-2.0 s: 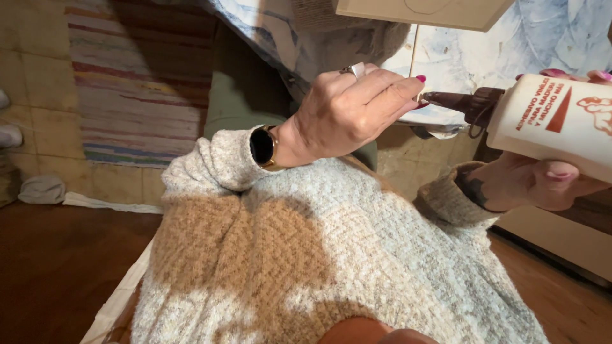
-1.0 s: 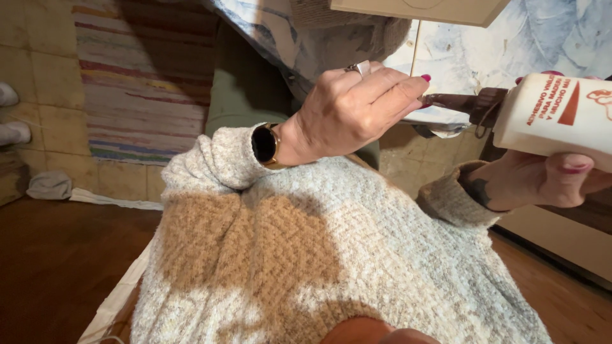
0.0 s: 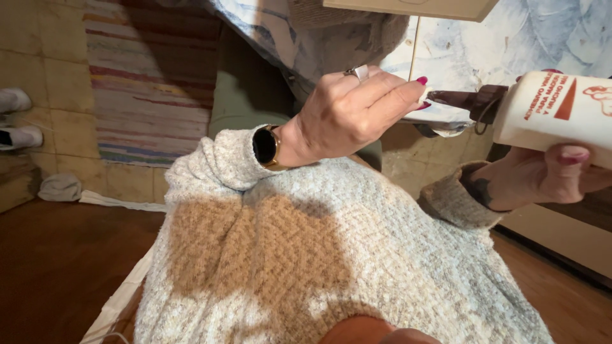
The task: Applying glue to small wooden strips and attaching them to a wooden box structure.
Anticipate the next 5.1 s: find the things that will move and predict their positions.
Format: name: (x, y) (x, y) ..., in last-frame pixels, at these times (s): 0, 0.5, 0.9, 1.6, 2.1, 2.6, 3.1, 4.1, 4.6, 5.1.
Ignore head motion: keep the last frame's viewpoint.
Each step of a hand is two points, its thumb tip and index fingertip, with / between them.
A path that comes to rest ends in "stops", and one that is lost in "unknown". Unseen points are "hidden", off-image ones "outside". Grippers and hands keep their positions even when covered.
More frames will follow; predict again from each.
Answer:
white glue bottle with brown nozzle: (553, 111) (513, 26) (551, 11) outside stops
small wooden strip: (424, 94) (439, 98) (434, 62) (475, 95) outside outside outside outside outside outside
left hand: (415, 99)/(418, 83) (408, 102)/(429, 104) (399, 71)/(430, 70) (415, 93)/(433, 91) (429, 163)/(442, 135) (424, 172)/(427, 164) (418, 176)/(421, 167) stops
right hand: (582, 140)/outside (542, 2)/outside (533, 28)/(564, 3) (443, 99)/(477, 78) outside outside outside outside outside outside

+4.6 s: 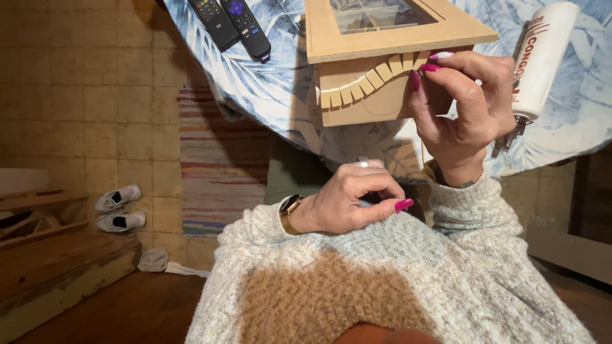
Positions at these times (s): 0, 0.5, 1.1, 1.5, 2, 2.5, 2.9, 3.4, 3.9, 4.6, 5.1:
white glue bottle with brown nozzle: (543, 61) (543, 61) (543, 61) (543, 61) (543, 61) (543, 61) (543, 61) (543, 61) (543, 61) (543, 61) (513, 117)
small wooden strip: (421, 61) (422, 60) (421, 60) (425, 59) (397, 57) (397, 57) (397, 57) (397, 57) hidden hidden hidden
small wooden strip: hidden hidden hidden hidden hidden hidden hidden hidden (411, 139) (391, 167) (386, 155)
left hand: (399, 206)/(400, 200) (399, 206)/(399, 200) (399, 206)/(399, 200) (399, 205)/(399, 199) (394, 204)/(393, 198) (391, 206)/(389, 199) (392, 186)/(393, 181) (386, 181)/(389, 174) (387, 177)/(394, 164) (386, 171)/(385, 161) (381, 159)/(378, 149)
right hand: (416, 73)/(432, 67) (414, 78)/(432, 69) (421, 81)/(433, 70) (421, 80)/(434, 70) (427, 85)/(446, 64) (480, 92)/(488, 86) (478, 105)/(477, 82) (444, 96)/(450, 100) (420, 142)/(423, 135) (500, 88)/(528, 80) (565, 123)/(547, 94)

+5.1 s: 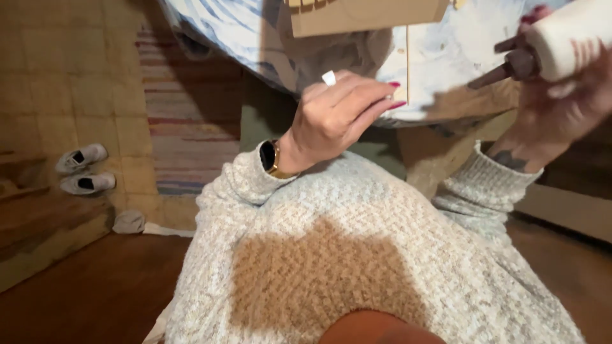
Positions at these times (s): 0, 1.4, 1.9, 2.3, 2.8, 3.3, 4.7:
white glue bottle with brown nozzle: (569, 40) (534, 105) (538, 112) (540, 112) (554, 65) (517, 27) (517, 27)
small wooden strip: (397, 95) (405, 94) (405, 94) (405, 93) (405, 97) (403, 71) (420, 81)
left hand: (390, 101)/(387, 87) (402, 100)/(397, 85) (400, 100)/(397, 86) (401, 99)/(396, 87) (400, 110)/(397, 97) (373, 84)/(384, 81) (393, 90)/(405, 88)
right hand: (606, 54)/(587, 19) (542, 145)/(575, 65) (545, 149)/(585, 84) (544, 146)/(584, 79) (570, 82)/(594, 42) (519, 9)/(552, 1) (417, 86)/(446, 71)

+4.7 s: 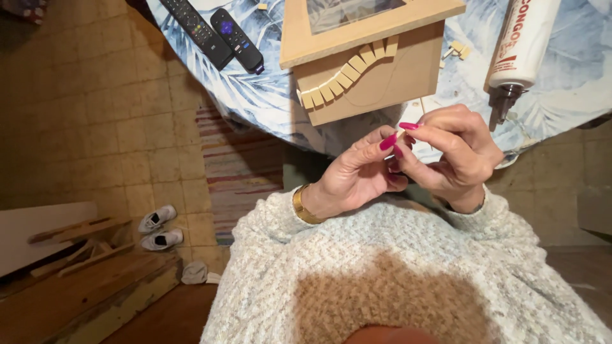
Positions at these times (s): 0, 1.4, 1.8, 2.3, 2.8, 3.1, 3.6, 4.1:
small wooden strip: (400, 134) (431, 65) stops
left hand: (381, 143)/(391, 140) (392, 163)/(399, 159) stops
right hand: (397, 138)/(413, 126) (431, 78)/(450, 57) (428, 84)/(449, 56) (431, 80)/(447, 56) (430, 86)/(462, 59) stops

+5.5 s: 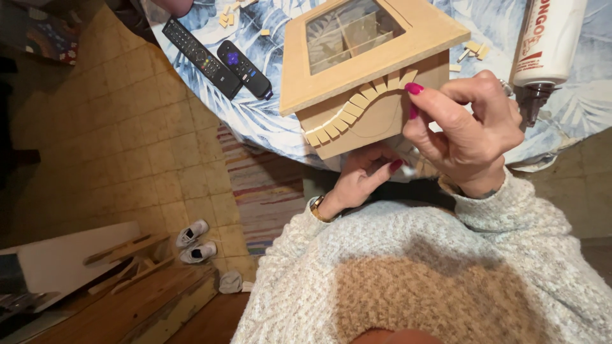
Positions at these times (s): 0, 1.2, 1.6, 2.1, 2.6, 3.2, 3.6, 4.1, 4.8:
small wooden strip: (407, 79) (412, 80) (406, 78) (408, 77) (409, 79) (402, 72) (401, 68) (399, 67) (395, 60)
right hand: (398, 119)/(417, 90) (404, 119)/(438, 79) (399, 98)/(434, 69) (402, 94)/(433, 70) (398, 123)/(421, 89) (407, 116)/(432, 81) (398, 84)/(426, 59) (397, 79)/(423, 63) (400, 93)/(421, 73)

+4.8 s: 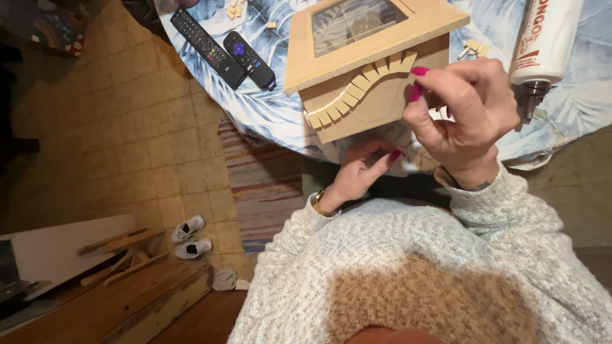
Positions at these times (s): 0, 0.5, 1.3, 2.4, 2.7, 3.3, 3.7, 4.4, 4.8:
white glue bottle with brown nozzle: (546, 38) (546, 38) (546, 38) (546, 38) (546, 38) (546, 38) (546, 38) (586, 118) (577, 128)
small wooden strip: hidden hidden hidden (397, 161) (391, 150) (402, 153) (394, 157) (395, 144) (398, 149)
left hand: (392, 158)/(395, 152) (392, 158)/(395, 153) (396, 173)/(401, 167) (393, 165)/(404, 162) (382, 156)/(386, 144) (393, 156)/(390, 146) (395, 163)/(386, 153) (394, 149)/(385, 142) (396, 152)/(387, 144)
right hand: (405, 88)/(426, 68) (436, 88)/(450, 71) (453, 74)/(456, 69) (402, 161)/(408, 147) (402, 152)/(413, 131) (414, 150)/(412, 148) (518, 44)/(550, 31) (586, 166)/(587, 79) (564, 177)/(565, 87)

